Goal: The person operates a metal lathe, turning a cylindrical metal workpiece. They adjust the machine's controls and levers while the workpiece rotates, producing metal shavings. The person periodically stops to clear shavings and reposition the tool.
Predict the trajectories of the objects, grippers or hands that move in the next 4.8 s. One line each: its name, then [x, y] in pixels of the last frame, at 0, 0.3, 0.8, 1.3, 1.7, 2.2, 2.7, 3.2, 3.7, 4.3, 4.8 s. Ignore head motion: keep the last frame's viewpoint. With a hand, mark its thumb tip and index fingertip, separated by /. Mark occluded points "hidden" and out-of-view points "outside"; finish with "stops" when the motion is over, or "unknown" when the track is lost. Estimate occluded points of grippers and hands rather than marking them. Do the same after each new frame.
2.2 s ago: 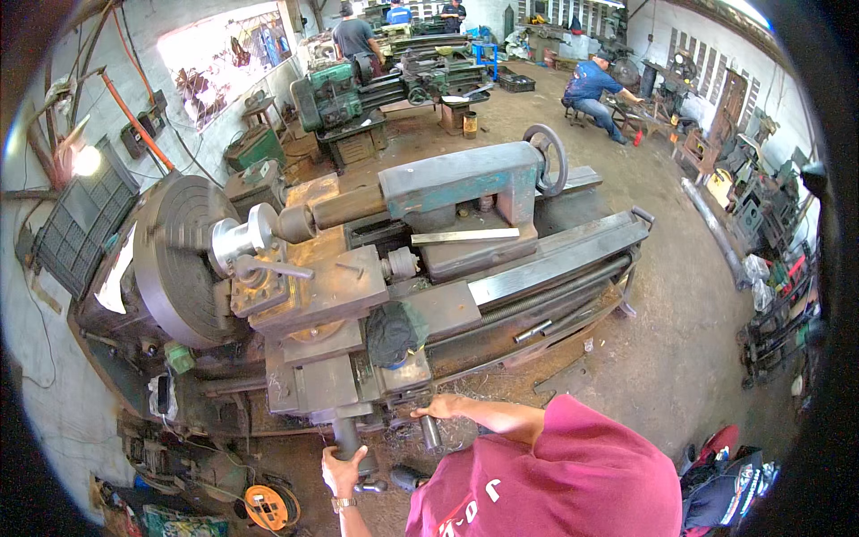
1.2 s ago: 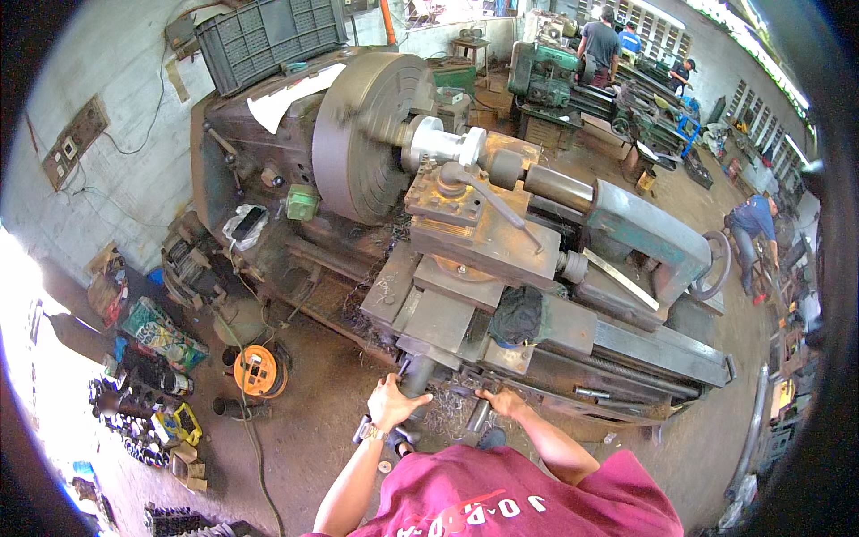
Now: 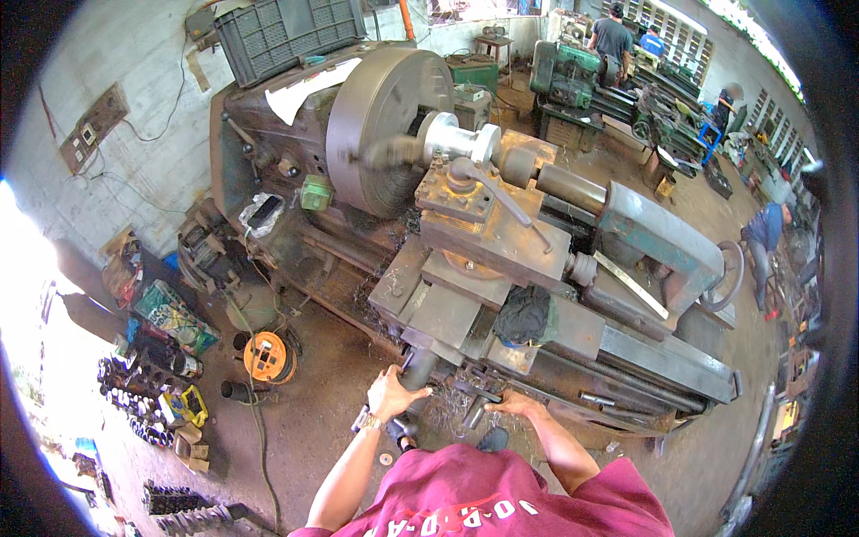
right hand: [483, 409]/[487, 405] [476, 408]/[482, 397] [474, 407]/[479, 397] [474, 405]/[481, 395] [469, 404]/[479, 392] [466, 403]/[477, 387] [492, 405]/[498, 413] [479, 402]/[484, 401] [472, 397]/[469, 392] [466, 394]/[467, 394] [465, 392]/[470, 391]

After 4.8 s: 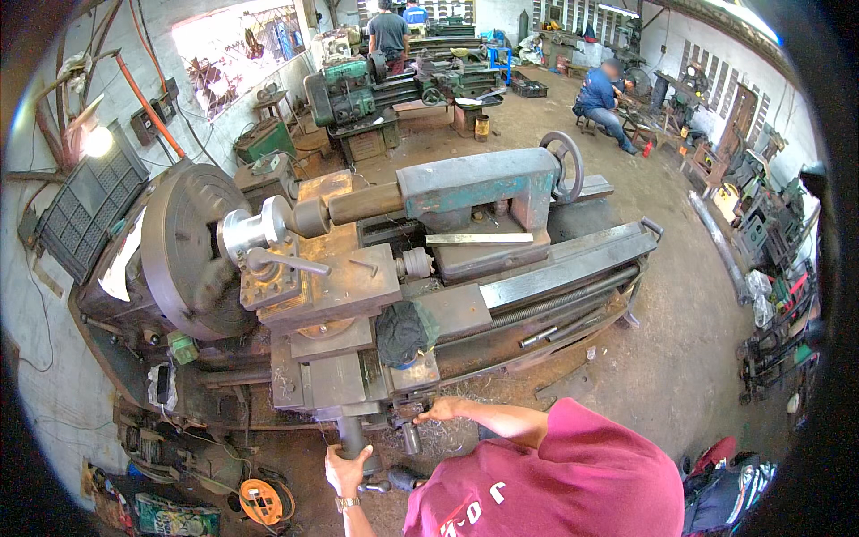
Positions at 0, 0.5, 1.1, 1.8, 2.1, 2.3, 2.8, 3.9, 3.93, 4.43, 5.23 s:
left hand: [370, 450]/[339, 450] [370, 451]/[339, 450] [370, 451]/[338, 450] [370, 451]/[339, 450] [376, 449]/[342, 448] [378, 446]/[342, 447] [378, 447]/[345, 449] [382, 447]/[349, 450] [380, 447]/[348, 449] [291, 405]/[293, 398] [284, 393]/[281, 390]
right hand: [415, 422]/[422, 416] [413, 424]/[428, 415] [410, 425]/[428, 413] [408, 426]/[427, 412] [410, 424]/[433, 412] [416, 422]/[431, 410] [444, 412]/[454, 408] [442, 412]/[454, 409] [440, 412]/[452, 409] [435, 411]/[449, 406] [431, 413]/[453, 403]

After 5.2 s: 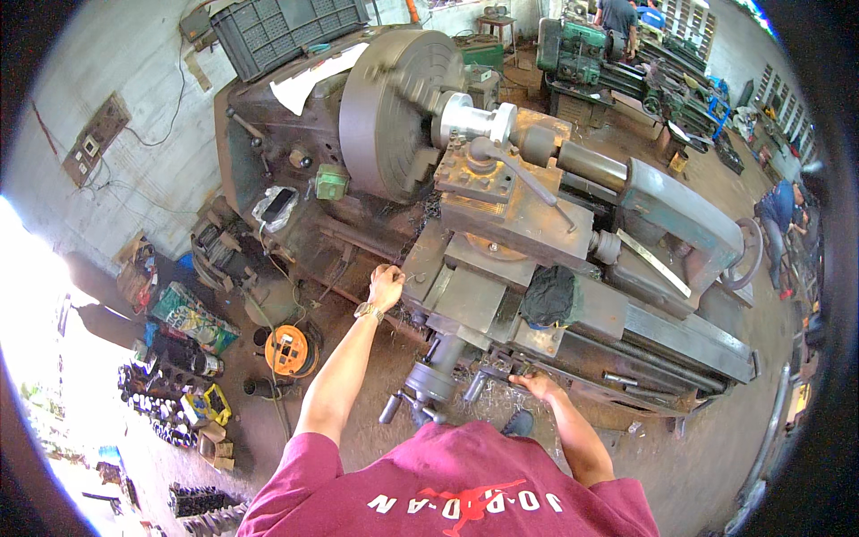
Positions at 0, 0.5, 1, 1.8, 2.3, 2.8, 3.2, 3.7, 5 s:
small curled metal shaving: hidden hidden hidden [404, 309] [388, 312] [384, 323] [410, 348] [422, 369] [417, 383]
left hand: [403, 278]/[401, 274] [406, 282]/[402, 271] [435, 289]/[432, 282] [400, 304]/[396, 304] [389, 310]/[382, 302] [378, 332]/[376, 313] [404, 353]/[403, 340] [417, 374]/[416, 356] [414, 376]/[410, 376]
right hand: [511, 379]/[528, 383] [510, 379]/[523, 382] [508, 379]/[524, 381] [501, 378]/[515, 373] [508, 373]/[504, 370] [499, 376]/[523, 375] [499, 377]/[513, 375] stops

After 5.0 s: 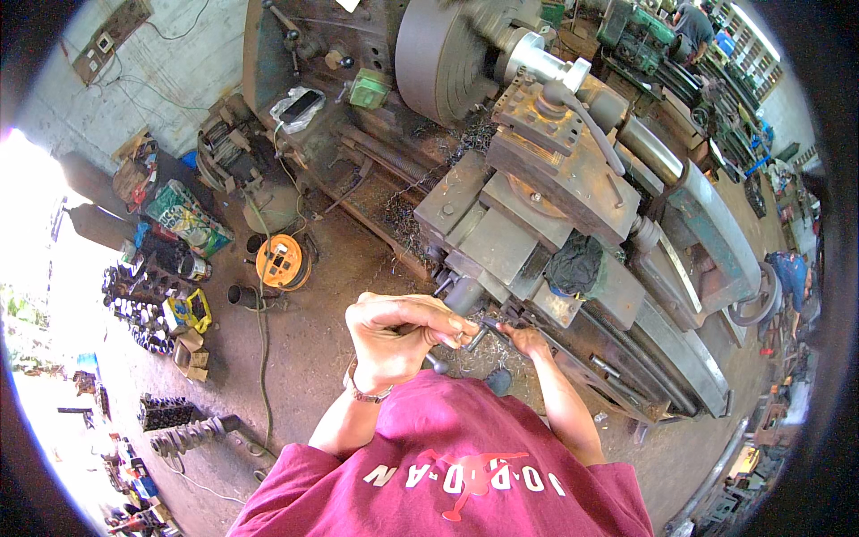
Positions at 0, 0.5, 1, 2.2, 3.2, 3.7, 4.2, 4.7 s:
small curled metal shaving: [459, 337] [442, 318] [405, 263] hidden hidden hidden hidden hidden
left hand: [458, 328]/[452, 327] [436, 320]/[432, 309] [411, 274]/[401, 263] [448, 320]/[426, 291] [459, 334]/[430, 298] stops
right hand: [499, 326]/[516, 331] [495, 325]/[518, 330] [493, 323]/[519, 331] [486, 323]/[508, 315] [507, 339]/[512, 336] [504, 336]/[510, 336] [505, 333]/[506, 333] [499, 334]/[511, 338]

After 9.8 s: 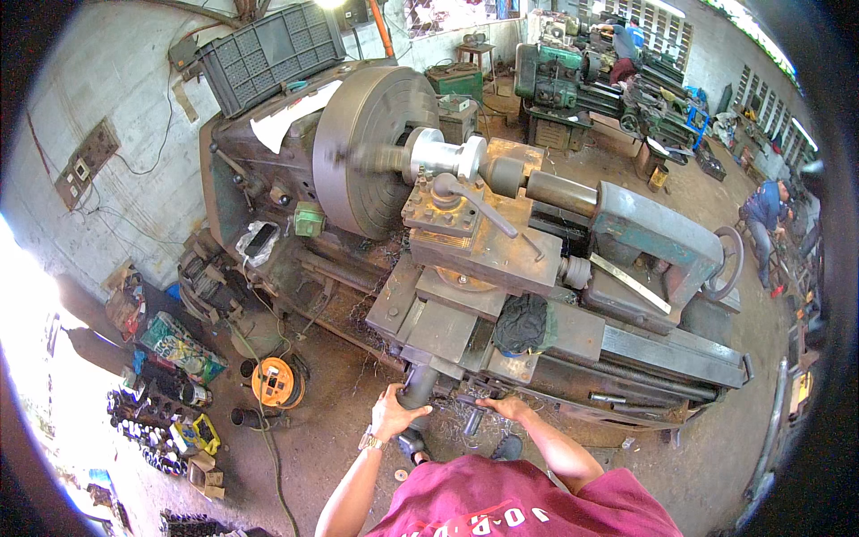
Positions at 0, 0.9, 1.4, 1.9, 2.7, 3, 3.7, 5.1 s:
left hand: [431, 410]/[400, 387] [421, 391]/[407, 384] [430, 377]/[425, 384] [430, 375]/[424, 382] [433, 396]/[434, 393] [439, 393]/[438, 389] [436, 385]/[434, 381] [435, 403]/[435, 406]

